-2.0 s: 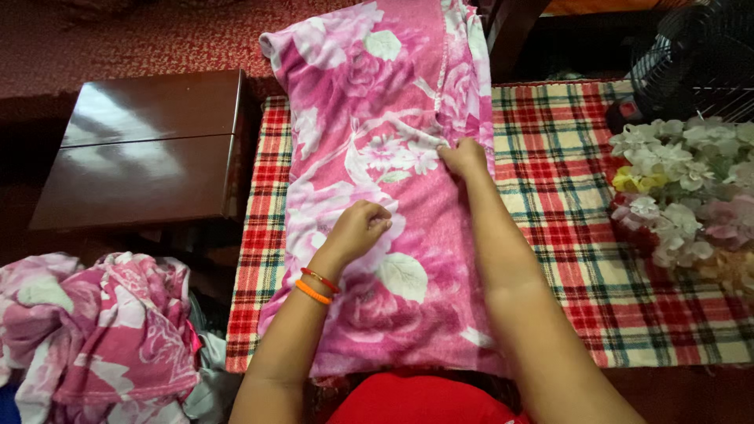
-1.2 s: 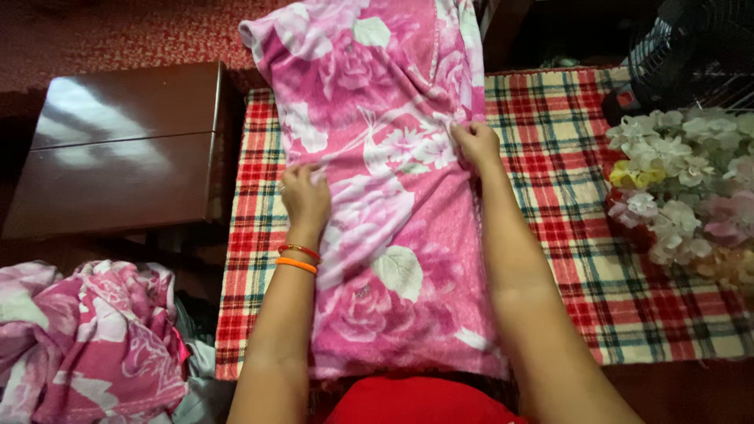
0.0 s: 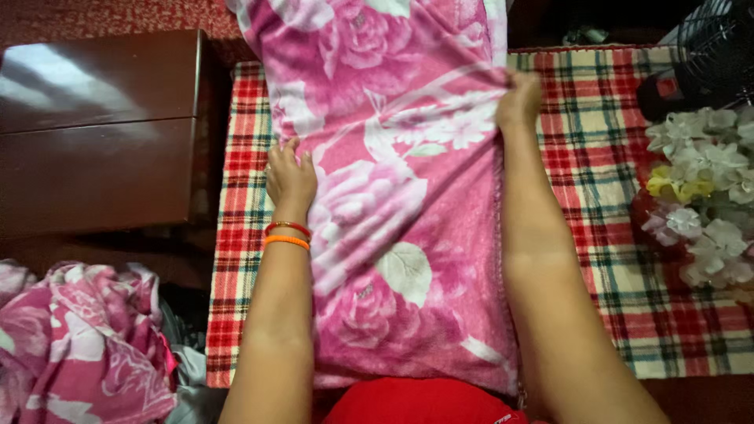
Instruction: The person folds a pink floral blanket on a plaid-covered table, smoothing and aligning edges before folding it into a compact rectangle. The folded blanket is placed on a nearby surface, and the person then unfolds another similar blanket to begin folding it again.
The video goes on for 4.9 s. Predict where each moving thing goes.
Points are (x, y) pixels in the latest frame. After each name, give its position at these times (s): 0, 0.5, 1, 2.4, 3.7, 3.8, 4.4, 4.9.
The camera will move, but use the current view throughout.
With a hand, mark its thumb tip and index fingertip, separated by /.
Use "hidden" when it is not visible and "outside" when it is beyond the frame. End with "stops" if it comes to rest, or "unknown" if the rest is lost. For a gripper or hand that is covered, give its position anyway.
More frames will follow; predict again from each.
pink floral blanket: (395, 177) (399, 183) (400, 203) (408, 210) (405, 185) (404, 183) (401, 189) (397, 219)
left hand: (309, 156)/(299, 146) (309, 163)/(289, 128) (475, 376)/(497, 353) (274, 298)/(258, 271) (269, 276)/(274, 251) (265, 260)/(264, 244) (245, 261)/(246, 237) (254, 376)/(278, 348)
right hand: (511, 89)/(502, 69) (464, 229)/(462, 212) (477, 253)/(476, 233) (506, 303)/(517, 282) (520, 276)/(517, 251) (532, 239)/(538, 221) (543, 234)/(546, 215) (555, 342)/(541, 328)

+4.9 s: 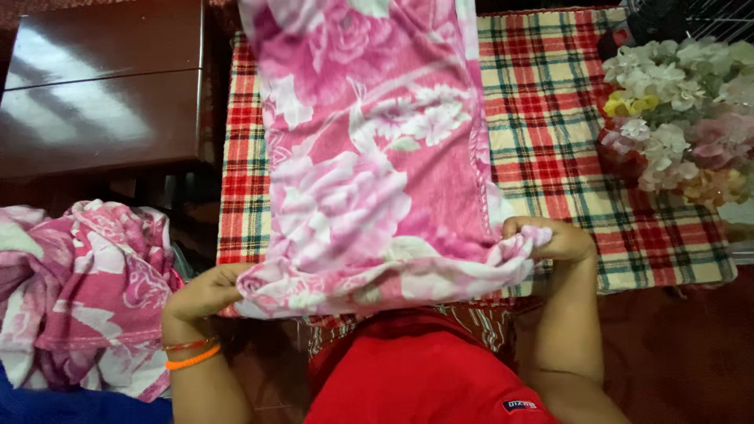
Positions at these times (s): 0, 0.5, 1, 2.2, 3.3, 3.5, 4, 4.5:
pink floral blanket: (377, 147) (372, 102) (373, 98) (372, 108) (378, 107) (376, 99) stops
left hand: (252, 292)/(274, 273) (256, 126)/(261, 128) (259, 155)/(253, 148) (258, 186)/(249, 171) (320, 111)/(314, 101) (310, 90)/(309, 91) (357, 109)/(338, 88) (290, 133)/(265, 120)
right hand: (526, 254)/(514, 246) (496, 107)/(510, 110) (494, 147)/(505, 114) (497, 162)/(511, 176) (461, 94)/(475, 90) (470, 78)/(479, 79) (412, 99)/(417, 90) (465, 103)/(483, 84)

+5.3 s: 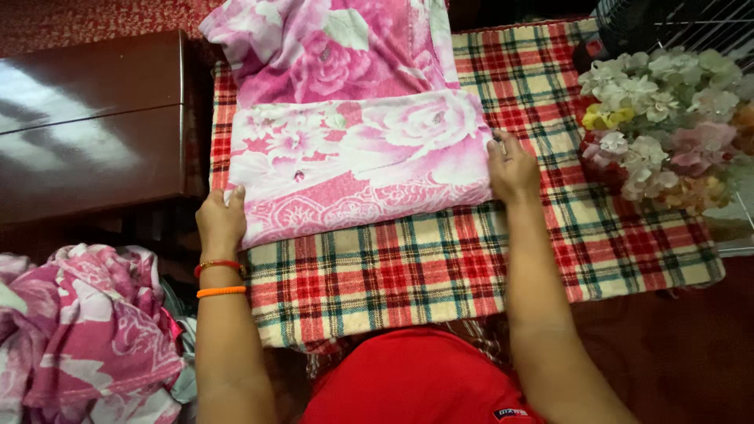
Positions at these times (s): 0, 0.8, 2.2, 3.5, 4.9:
pink floral blanket: (351, 118) (354, 115) (359, 169) (357, 179) (357, 178)
left hand: (242, 186)/(231, 198) (256, 196)/(241, 187) (259, 214)/(244, 198) (328, 166)/(309, 148) (326, 162)/(308, 147)
right hand: (492, 141)/(497, 131) (503, 174)/(521, 142) (467, 154)/(468, 142) (467, 101)/(473, 102) (428, 46)/(435, 53)

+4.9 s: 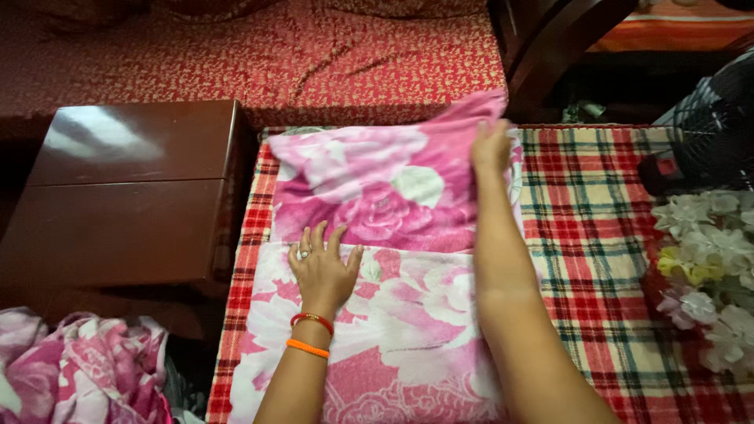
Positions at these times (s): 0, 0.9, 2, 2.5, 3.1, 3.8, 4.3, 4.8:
pink floral blanket: (389, 259) (394, 258) (390, 268) (399, 328) (405, 336) (405, 342) (404, 342) (403, 329)
left hand: (361, 249)/(342, 227) (346, 175)/(337, 153) (291, 163)/(286, 137) (226, 264)/(221, 266) (281, 337)/(282, 317) (324, 383)/(332, 351) (306, 374)/(302, 367) (283, 321)/(276, 299)
right hand: (481, 126)/(488, 133) (485, 155)/(500, 139) (486, 156)/(487, 144) (557, 271)/(558, 243) (523, 348)/(515, 310) (494, 396)/(477, 353) (523, 355)/(518, 345) (511, 322)/(514, 292)

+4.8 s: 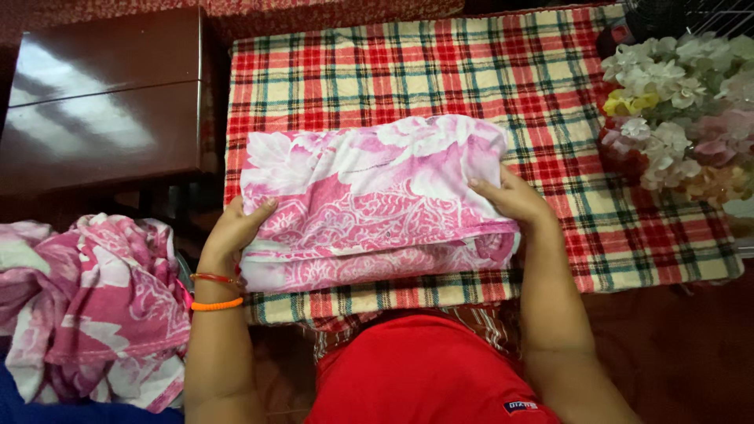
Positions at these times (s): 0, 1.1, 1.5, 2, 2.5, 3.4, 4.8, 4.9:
pink floral blanket: (379, 203) (385, 138) (390, 134) (391, 139) (391, 140) (387, 141) (394, 131) (395, 138)
left hand: (273, 200)/(265, 192) (352, 101)/(341, 75) (352, 110)/(329, 89) (253, 73)/(251, 75) (249, 106)/(236, 112) (276, 162)/(258, 141) (350, 195)/(341, 184) (358, 187)/(342, 181)
right hand: (470, 183)/(475, 166) (375, 95)/(378, 74) (424, 88)/(439, 64) (428, 88)/(446, 66) (430, 87)/(447, 66) (471, 137)/(471, 111) (511, 168)/(495, 139) (506, 163)/(503, 135)

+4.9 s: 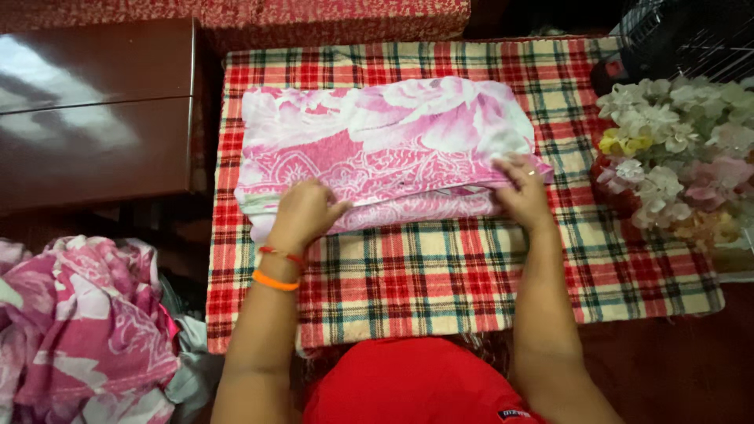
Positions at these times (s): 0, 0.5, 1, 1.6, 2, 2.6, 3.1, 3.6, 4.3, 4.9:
pink floral blanket: (389, 155) (382, 156) (338, 151) (316, 154) (319, 160) (324, 170) (326, 127) (360, 183) (355, 159) (356, 161)
left hand: (350, 204)/(334, 197) (436, 216)/(426, 164) (409, 200)/(380, 156) (348, 199)/(370, 181) (338, 199)/(369, 181) (322, 238)/(335, 237) (286, 162)/(245, 132) (294, 203)/(281, 192) (267, 101)/(259, 99) (277, 153)/(261, 164)
right hand: (498, 184)/(496, 156) (497, 158)/(495, 162) (373, 124)/(383, 90) (278, 217)/(245, 180) (322, 113)/(309, 106) (360, 113)/(369, 100) (394, 81)/(403, 62) (421, 194)/(446, 176) (417, 106)/(419, 100) (421, 111)/(436, 96)

